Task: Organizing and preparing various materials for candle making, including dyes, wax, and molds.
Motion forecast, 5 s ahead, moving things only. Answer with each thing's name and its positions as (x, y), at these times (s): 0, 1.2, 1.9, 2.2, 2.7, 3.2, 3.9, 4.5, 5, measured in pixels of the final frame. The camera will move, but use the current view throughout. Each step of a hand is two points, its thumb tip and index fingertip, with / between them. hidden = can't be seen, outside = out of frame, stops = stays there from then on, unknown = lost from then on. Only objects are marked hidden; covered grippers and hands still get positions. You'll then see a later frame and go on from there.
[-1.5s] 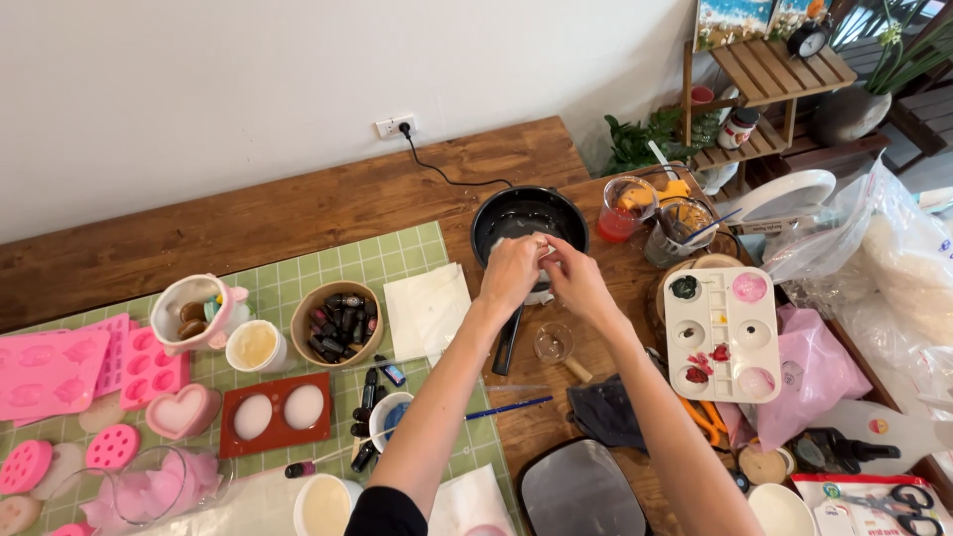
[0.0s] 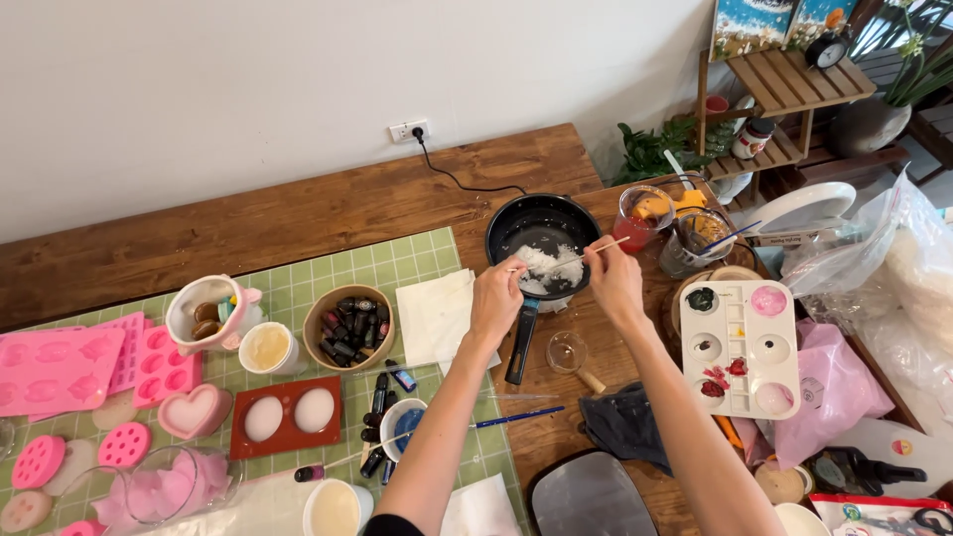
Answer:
thin wooden stick: (524, 268) hidden hidden hidden (514, 244) (510, 253) (504, 266) (525, 257) (536, 271)
left hand: (518, 270)/(524, 266) (520, 284)/(532, 279) (529, 268)/(543, 261) (535, 269)/(549, 261) (507, 244)/(517, 240) (524, 248)/(535, 244) (507, 269)/(519, 264) (504, 270)/(519, 259) (518, 272)/(531, 269)
right hand: (589, 248)/(593, 252) (585, 238)/(588, 242) (585, 251)/(587, 257) (581, 252)/(584, 259) (599, 245)/(600, 253) (591, 256)/(593, 263) (592, 248)/(595, 254) (577, 259)/(580, 267) (578, 262)/(582, 270)

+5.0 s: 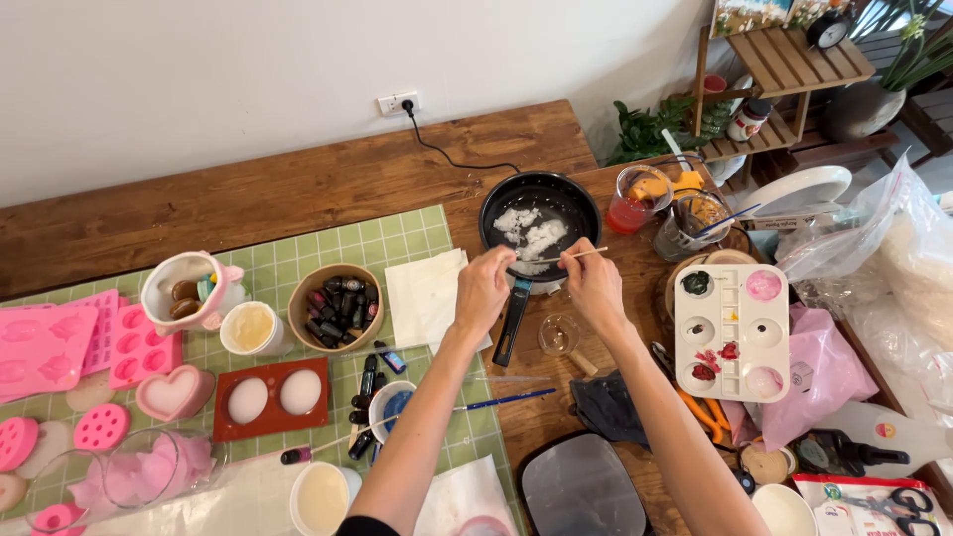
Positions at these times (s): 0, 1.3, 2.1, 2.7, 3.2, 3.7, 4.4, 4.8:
thin wooden stick: (575, 255) (585, 259) (594, 247) (602, 254) (596, 257) (596, 262) (586, 256) (589, 252)
left hand: (503, 262)/(516, 259) (510, 251)/(519, 251) (506, 249)/(518, 242) (522, 257)/(535, 255) (522, 260)/(533, 256) (525, 267)/(537, 264) (523, 250)/(530, 249) (500, 250)/(511, 251)
right hand: (564, 252)/(568, 261) (578, 255)/(579, 262) (589, 242)/(593, 248) (596, 247)/(600, 254) (590, 254)/(593, 262) (586, 257)/(589, 265) (579, 253)/(583, 260) (582, 247)/(585, 253)

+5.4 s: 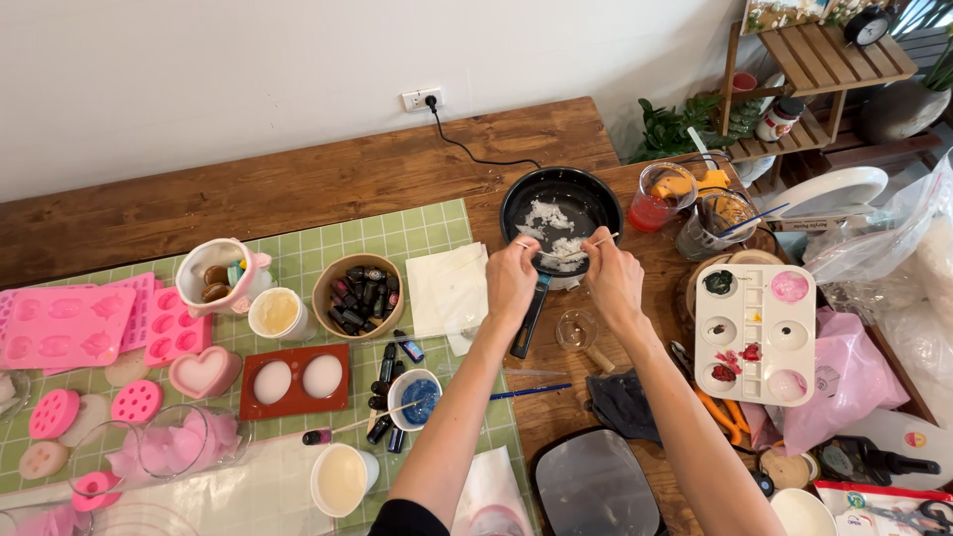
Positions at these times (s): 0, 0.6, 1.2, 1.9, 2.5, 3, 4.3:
thin wooden stick: (542, 252) (542, 266) (554, 267) (544, 252) (541, 248) hidden (536, 241)
thin wooden stick: (594, 244) (593, 247) (590, 254) (615, 244) (598, 250) (600, 252) (605, 238)
left hand: (526, 248)/(538, 246) (526, 268)/(540, 258) (532, 271)/(547, 260) (531, 259)/(543, 247) (532, 255)/(544, 242) (524, 237)/(538, 225) (509, 256)/(528, 239)
right hand: (587, 240)/(591, 247) (585, 243)/(590, 248) (581, 249)/(586, 261) (611, 239)/(611, 246) (590, 246)/(596, 252) (591, 248)/(592, 255) (597, 233)/(597, 240)

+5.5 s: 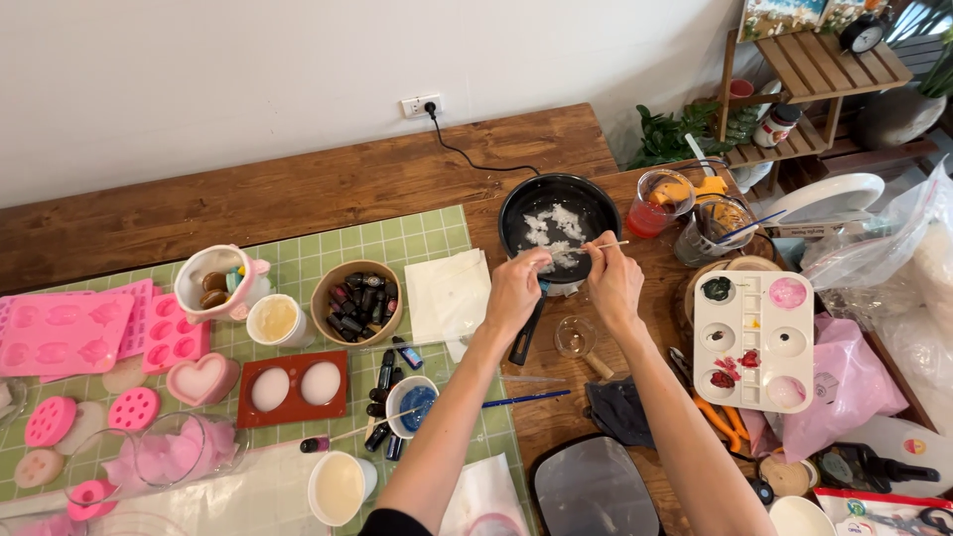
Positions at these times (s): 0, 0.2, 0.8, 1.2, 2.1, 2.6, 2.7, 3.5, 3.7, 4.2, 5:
thin wooden stick: hidden hidden (553, 257) (537, 261) (526, 265) (532, 240) (540, 234) (537, 231) (524, 245) (507, 259) (519, 265)
thin wooden stick: (599, 247) (598, 248) (598, 252) (600, 253) (586, 251) (616, 242) (612, 244) (608, 241) (609, 252) (591, 294) (600, 285)
left hand: (529, 268)/(552, 261) (535, 272)/(551, 266) (524, 274)/(547, 261) (510, 271)/(531, 263) (507, 280)/(525, 263) (522, 247)/(533, 235) (534, 243)/(542, 230) (537, 229)/(540, 230) (515, 237)/(517, 237) (494, 255)/(497, 279) (512, 261)/(512, 272)
right hand: (590, 242)/(593, 249) (590, 243)/(593, 251) (595, 247)/(598, 254) (600, 247)/(604, 254) (580, 246)/(581, 251) (610, 236)/(610, 244) (609, 239)/(611, 248) (604, 241)/(607, 246) (603, 248)/(603, 250) (584, 287)/(588, 293) (599, 277)/(600, 291)

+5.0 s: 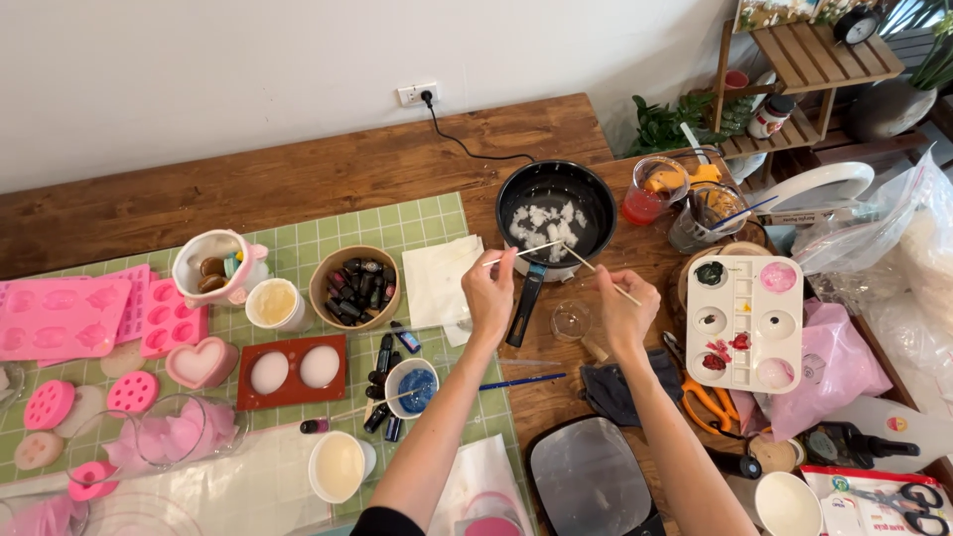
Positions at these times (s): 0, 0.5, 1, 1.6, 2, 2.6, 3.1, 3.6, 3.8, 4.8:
thin wooden stick: (521, 253) (516, 253) (506, 257) (518, 252) (371, 320) (251, 511) (300, 476) (276, 445) stops
thin wooden stick: (602, 274) (605, 277) (588, 278) (596, 281) (590, 325) (418, 438) (355, 455) hidden hidden hidden
small glass cup with wooden handle: (573, 320) (573, 320) (573, 320) (573, 320) (573, 320) (573, 320) (573, 320) (573, 320) (573, 320) (521, 431)
left hand: (514, 250)/(514, 261) (507, 254)/(509, 261) (498, 250)/(501, 267) (515, 262)/(517, 255) (350, 323)/(374, 316) (218, 513)/(248, 507) (276, 450)/(297, 459) (325, 479)/(312, 504) (398, 459)/(382, 472) (349, 513)/(354, 505)
right hand: (601, 267)/(601, 280) (605, 268)/(603, 280) (586, 273)/(589, 283) (592, 277)/(598, 280) (590, 332)/(585, 320) (442, 450)/(431, 442) (348, 474)/(344, 455) (582, 391)/(582, 379) (604, 360)/(618, 342) (552, 459)/(547, 443)

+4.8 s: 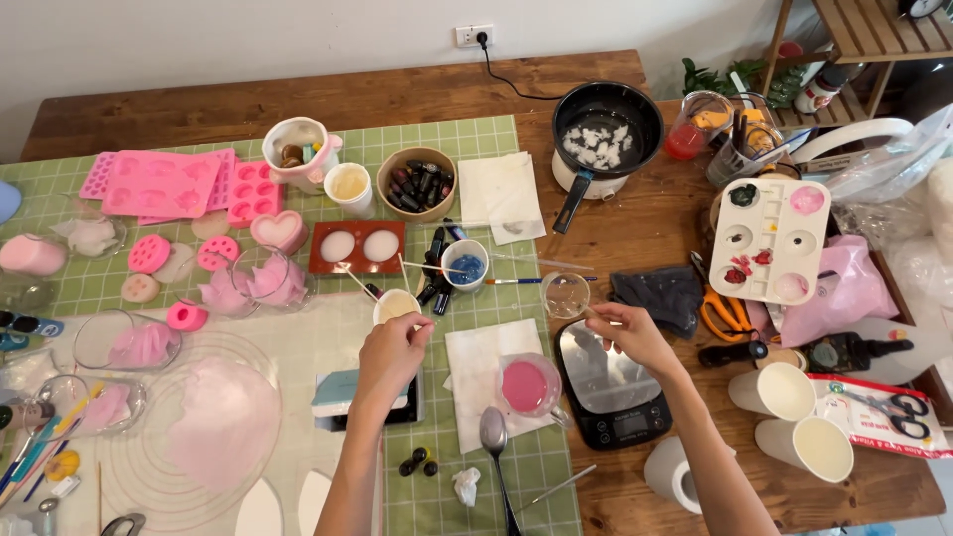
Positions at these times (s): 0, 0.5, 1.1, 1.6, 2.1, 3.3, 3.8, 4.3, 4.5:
small glass cup with wooden handle: (566, 295) (615, 329) (641, 407) (629, 398) (577, 405) (546, 472) stops
clear measuring jug of pink wax: (529, 386) (529, 386) (529, 386) (535, 364) (503, 358) (482, 360) (486, 377) stops
left hand: (430, 328)/(431, 327) (494, 413)/(480, 342) (588, 450)/(572, 426) (534, 422)/(540, 426) (468, 394)/(468, 394) (451, 402)/(446, 389) (464, 378)/(457, 363) (477, 396)/(472, 380) (466, 406)/(462, 391)
right hand: (589, 322)/(584, 315) (631, 369)/(627, 359) (649, 448)/(635, 441) (644, 432)/(633, 430) (602, 441)/(594, 436) (932, 508)/(924, 489) outside/(942, 506) (737, 407)/(804, 362) (746, 396)/(810, 360)

